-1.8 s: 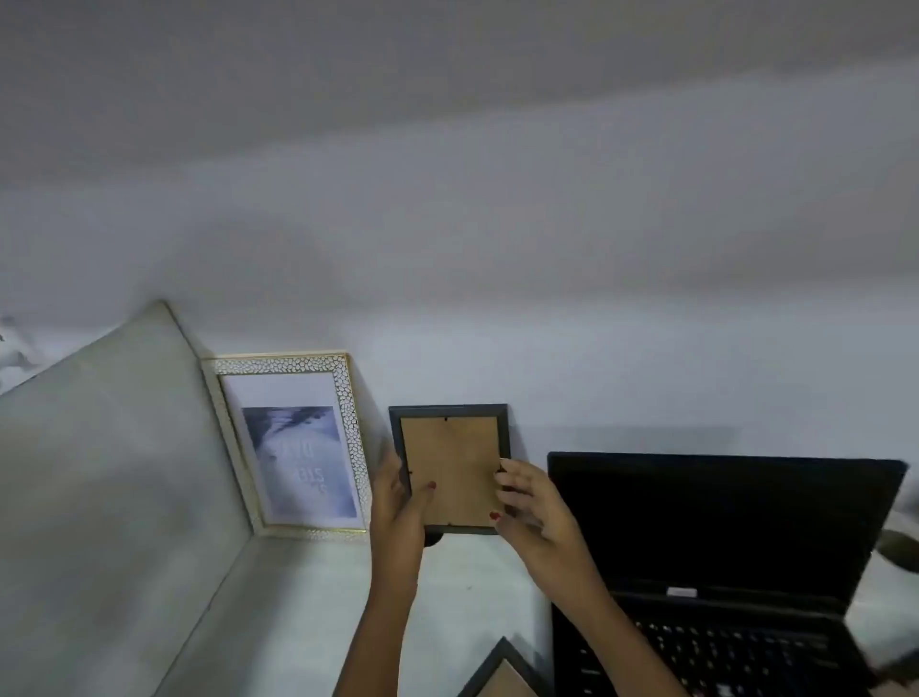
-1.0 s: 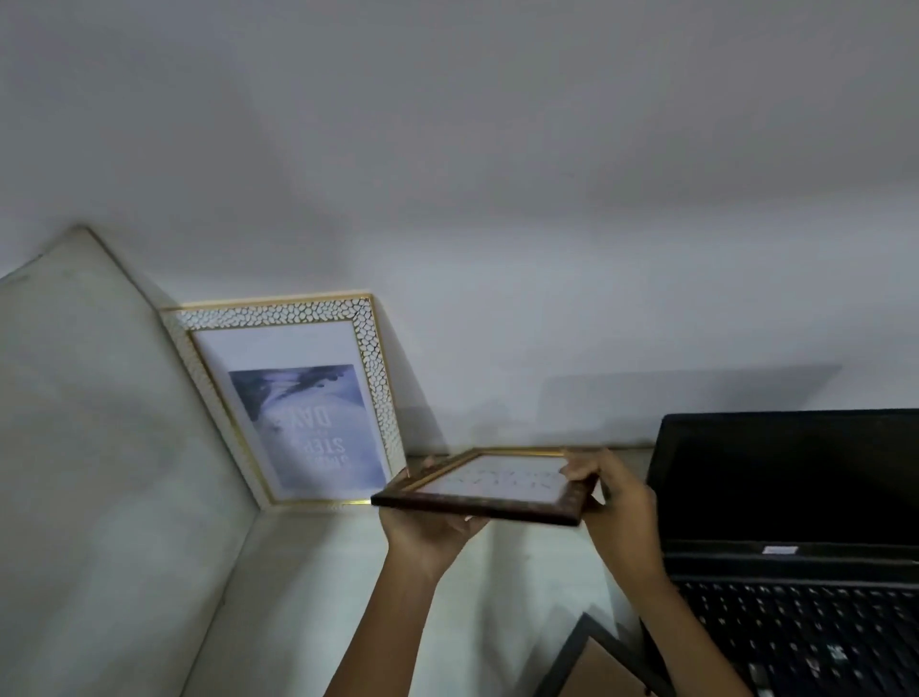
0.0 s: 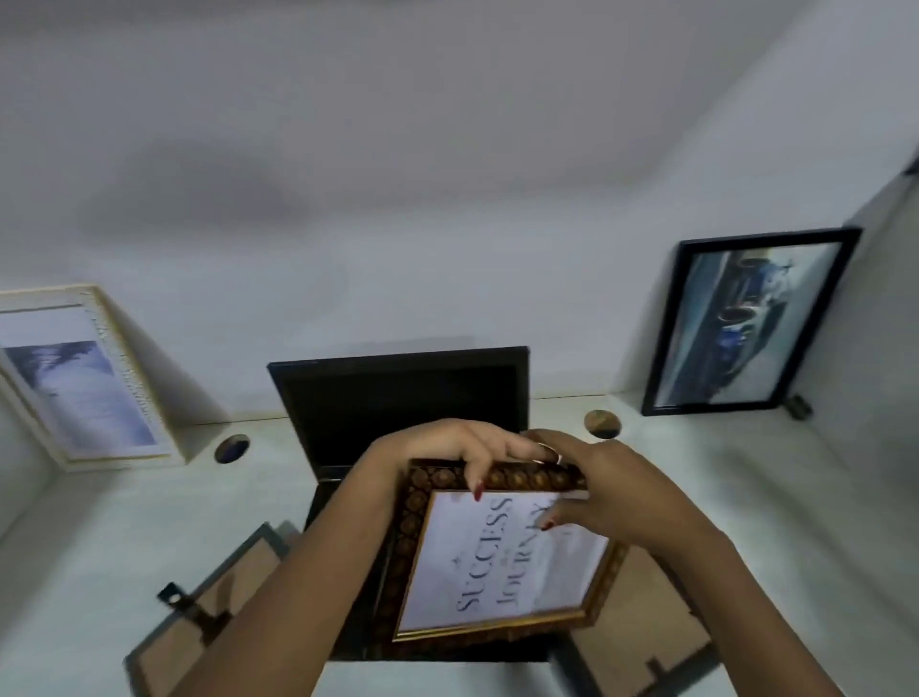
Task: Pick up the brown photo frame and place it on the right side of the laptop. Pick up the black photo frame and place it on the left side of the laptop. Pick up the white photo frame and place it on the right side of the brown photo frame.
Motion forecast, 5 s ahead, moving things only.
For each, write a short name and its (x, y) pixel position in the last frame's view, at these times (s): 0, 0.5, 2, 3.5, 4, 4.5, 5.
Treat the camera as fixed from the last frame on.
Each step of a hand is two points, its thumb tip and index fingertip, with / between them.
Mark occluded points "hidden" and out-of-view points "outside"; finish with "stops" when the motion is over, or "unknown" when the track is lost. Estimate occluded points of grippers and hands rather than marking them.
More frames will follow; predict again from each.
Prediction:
brown ornate photo frame with Success quote: (503, 558) (679, 404) (600, 375) stops
black photo frame with car picture: (744, 325) (744, 325) (756, 325) (264, 447) (183, 416) (196, 410) (190, 389)
white and gold pebble-pattern photo frame: (75, 382) (75, 382) (75, 382) (75, 382) (86, 384) (110, 389) (67, 452)
left hand: (477, 505)/(562, 483) (612, 365)/(594, 341) (722, 342)/(693, 287) (148, 460)/(147, 450) (2, 404)/outside (13, 364)/(30, 364) outside
right hand: (531, 516)/(514, 431) (715, 421)/(724, 404) (825, 316)/(818, 327) (274, 444)/(280, 416) (166, 385)/(180, 371) (188, 366)/(194, 360) (162, 357)/(166, 340)

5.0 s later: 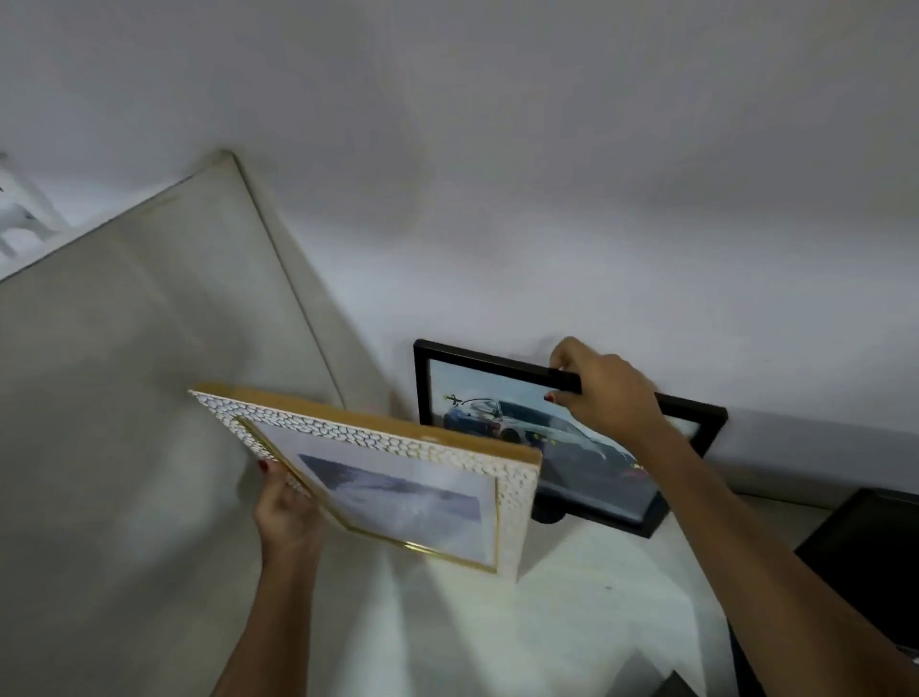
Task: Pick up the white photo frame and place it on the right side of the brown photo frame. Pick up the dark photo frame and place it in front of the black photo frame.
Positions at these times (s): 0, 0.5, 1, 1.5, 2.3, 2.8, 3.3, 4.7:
black photo frame with car picture: (560, 438) (512, 427) (518, 449) stops
white and gold pebble-pattern photo frame: (391, 489) (416, 508) (459, 518) outside hidden outside outside outside
left hand: (287, 454)/(303, 444) (304, 454)/(323, 441) (316, 484)/(346, 483) outside/(565, 621) unknown
right hand: (547, 390)/(556, 366) (518, 375)/(520, 363) (634, 567)/(639, 535) outside unknown

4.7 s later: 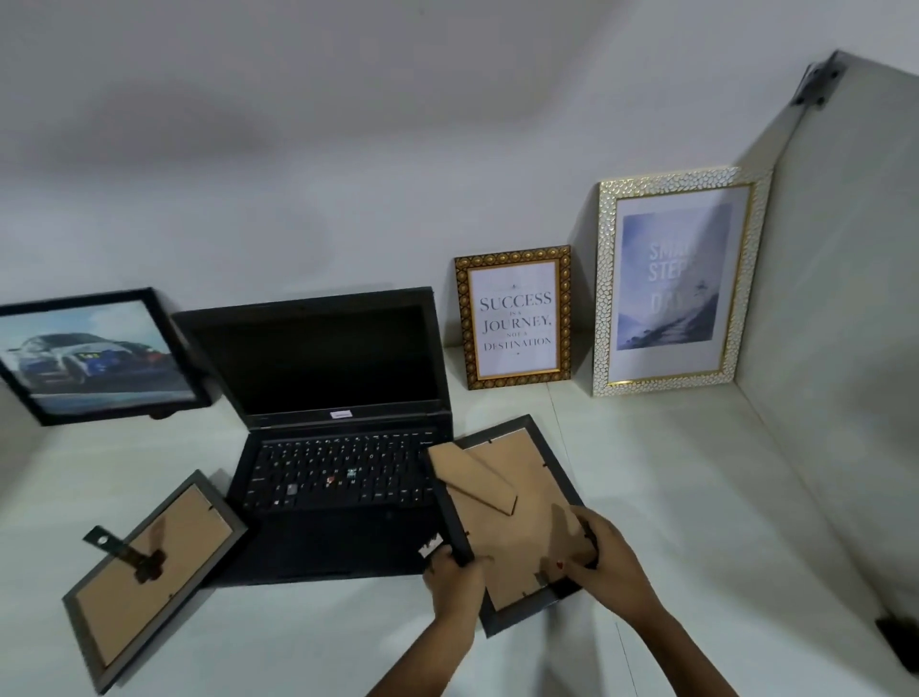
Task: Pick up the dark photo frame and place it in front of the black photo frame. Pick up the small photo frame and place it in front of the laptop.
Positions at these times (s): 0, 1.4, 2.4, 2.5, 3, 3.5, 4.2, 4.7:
dark red-brown photo frame with Stay Focused quote: (513, 520) outside (71, 512) stops
small ornate photo frame with Great Things quote: (154, 578) (154, 578) (154, 578) (154, 578) (140, 584) (356, 525) (573, 451) (575, 457)
left hand: (490, 560)/(475, 552) outside outside outside (53, 588)/(69, 612) (263, 494)/(266, 498) (504, 389)/(516, 410) (525, 458)/(504, 430)
right hand: (562, 560)/(567, 509) outside (39, 471)/(78, 447) (92, 459)/(120, 441) (153, 512)/(171, 474) (412, 491)/(425, 472) (626, 477)/(636, 471) (636, 461)/(650, 455)

